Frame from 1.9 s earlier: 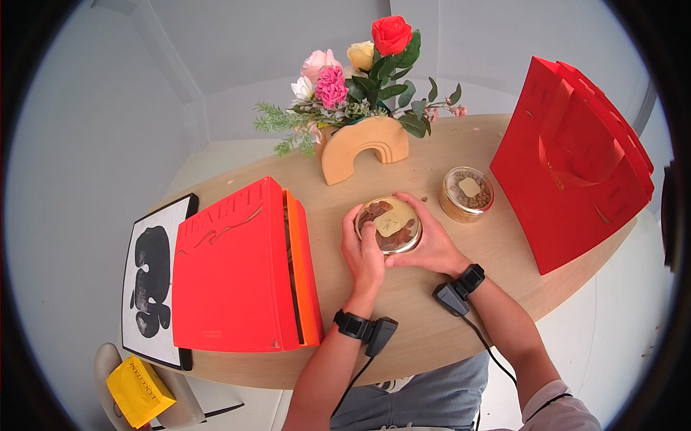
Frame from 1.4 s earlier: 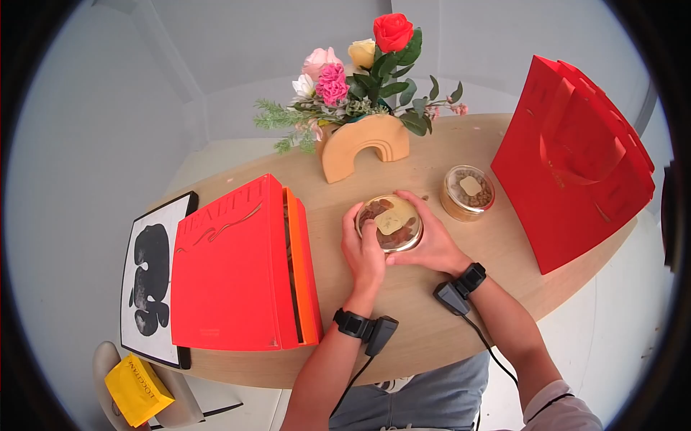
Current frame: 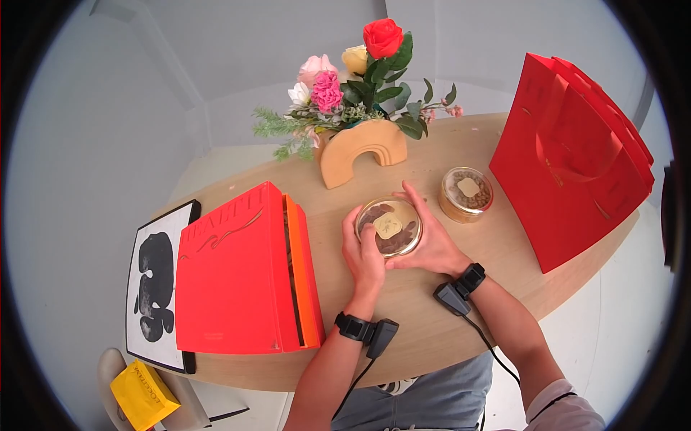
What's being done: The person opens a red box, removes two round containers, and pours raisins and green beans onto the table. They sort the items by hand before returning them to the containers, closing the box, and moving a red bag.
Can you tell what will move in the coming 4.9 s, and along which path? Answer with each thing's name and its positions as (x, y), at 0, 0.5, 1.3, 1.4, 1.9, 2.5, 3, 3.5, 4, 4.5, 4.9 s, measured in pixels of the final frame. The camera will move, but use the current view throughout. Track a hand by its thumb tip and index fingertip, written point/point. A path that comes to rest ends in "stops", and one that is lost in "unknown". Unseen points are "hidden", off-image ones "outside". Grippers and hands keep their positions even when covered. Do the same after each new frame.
right hand: (388, 269)/(407, 181) (387, 268)/(400, 193) stops

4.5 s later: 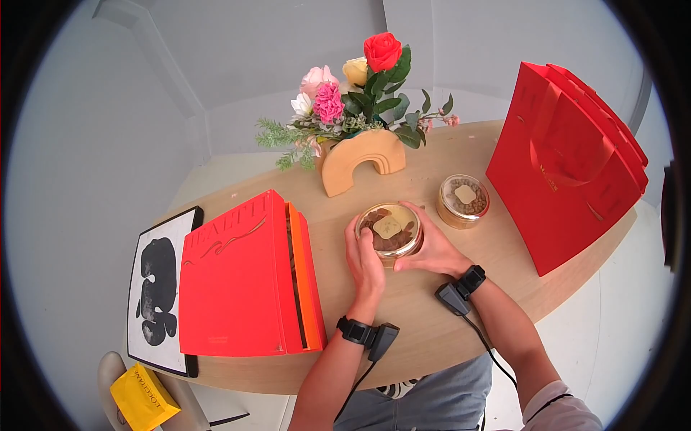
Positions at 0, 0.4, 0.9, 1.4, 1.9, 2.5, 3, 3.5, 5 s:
round gold container of raisins: (389, 236) (389, 236) (389, 236) (389, 236) (390, 238) (389, 237) (388, 239) (386, 239) (386, 252)
clear round lid with gold label: (388, 227) (387, 229) (387, 229) (388, 230) (389, 232) (386, 232) (387, 234) (386, 235) (385, 246)
left hand: (363, 227)/(361, 215) (363, 229)/(359, 214) (362, 231)/(360, 215) (364, 232)/(363, 216) (366, 232)/(364, 216) (363, 233)/(364, 216) (359, 233)/(362, 216) (361, 235)/(361, 216) (356, 245)/(355, 228)
right hand: (393, 272)/(400, 203) (392, 274)/(399, 203) (393, 268)/(401, 202) (411, 229)/(401, 205) (413, 231)/(401, 207) (392, 269)/(398, 205) (392, 275)/(396, 204) (391, 274)/(400, 206) (392, 293)/(397, 219)

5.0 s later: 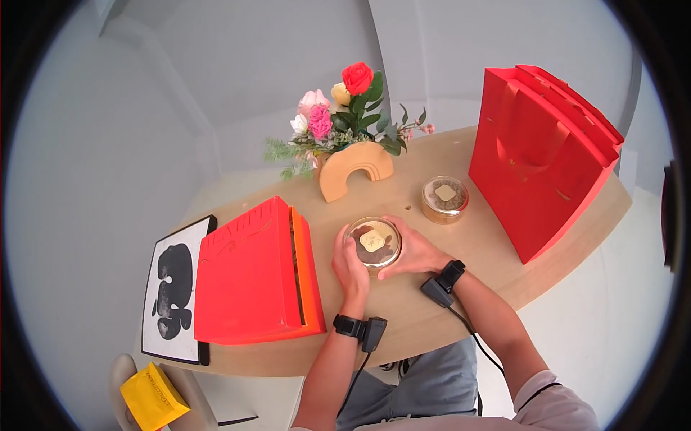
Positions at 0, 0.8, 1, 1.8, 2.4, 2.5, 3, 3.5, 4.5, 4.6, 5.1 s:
clear round lid with gold label: (374, 240) (377, 230) (421, 193) (445, 192) stops
left hand: (347, 238)/(347, 226) (340, 240)/(338, 230) (343, 244)/(339, 232) (350, 244)/(347, 232) (351, 244)/(350, 232) (347, 244)/(347, 231) (356, 247)/(352, 229) (350, 240)/(348, 228) (352, 236)/(354, 229) (356, 237)/(358, 230) (366, 238)/(365, 232)
right hand: (379, 280)/(383, 217) (380, 266)/(391, 207) (410, 230)/(441, 179) (433, 215)/(451, 185) (439, 213)/(472, 174) (440, 206)/(472, 171) (381, 270)/(381, 220) (384, 279)/(387, 215) (390, 249)/(384, 223) (388, 242)/(386, 225) (388, 239)/(388, 229)

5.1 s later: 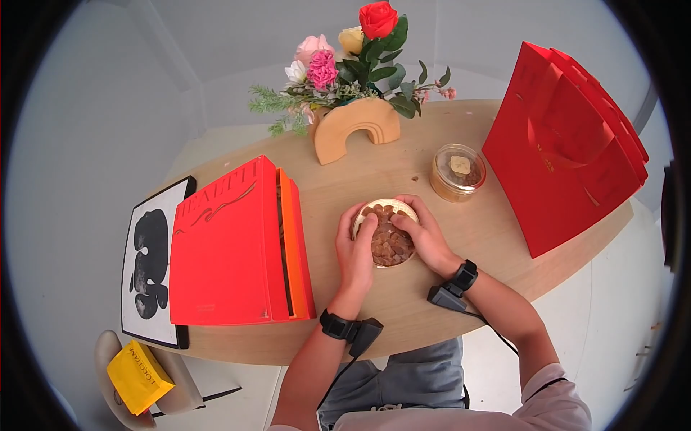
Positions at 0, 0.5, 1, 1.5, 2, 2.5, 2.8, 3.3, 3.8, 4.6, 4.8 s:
left hand: (369, 213)/(367, 205) (372, 216)/(368, 205) (370, 216)/(365, 205) (377, 227)/(367, 201) (387, 233)/(369, 197) (385, 234)/(368, 199) (386, 230)/(369, 199) (381, 221)/(370, 201) (380, 218)/(368, 203) (383, 225)/(367, 205) (383, 227)/(368, 204)
right hand: (394, 216)/(393, 202) (392, 213)/(393, 203) (391, 225)/(392, 200) (395, 228)/(394, 193) (399, 229)/(394, 192) (399, 230)/(393, 194) (400, 226)/(393, 194) (399, 215)/(392, 195) (394, 225)/(392, 199) (399, 228)/(393, 198) (397, 222)/(392, 199)

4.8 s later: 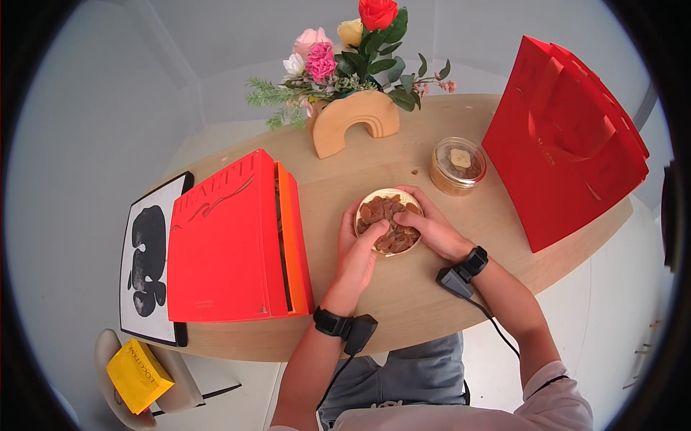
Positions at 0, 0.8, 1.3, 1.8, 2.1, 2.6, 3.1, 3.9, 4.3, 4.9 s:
left hand: (382, 220)/(368, 198) (385, 223)/(367, 198) (384, 217)/(368, 199) (352, 210)/(365, 201) (354, 214)/(354, 197) (385, 225)/(354, 195) (381, 224)/(353, 201) (388, 228)/(360, 202) (395, 231)/(367, 202) (400, 233)/(361, 206)
right hand: (397, 215)/(392, 192) (394, 215)/(393, 193) (395, 211)/(393, 193) (397, 248)/(396, 179) (391, 259)/(394, 179) (389, 257)/(397, 180) (387, 249)/(401, 179) (386, 241)/(405, 179) stops

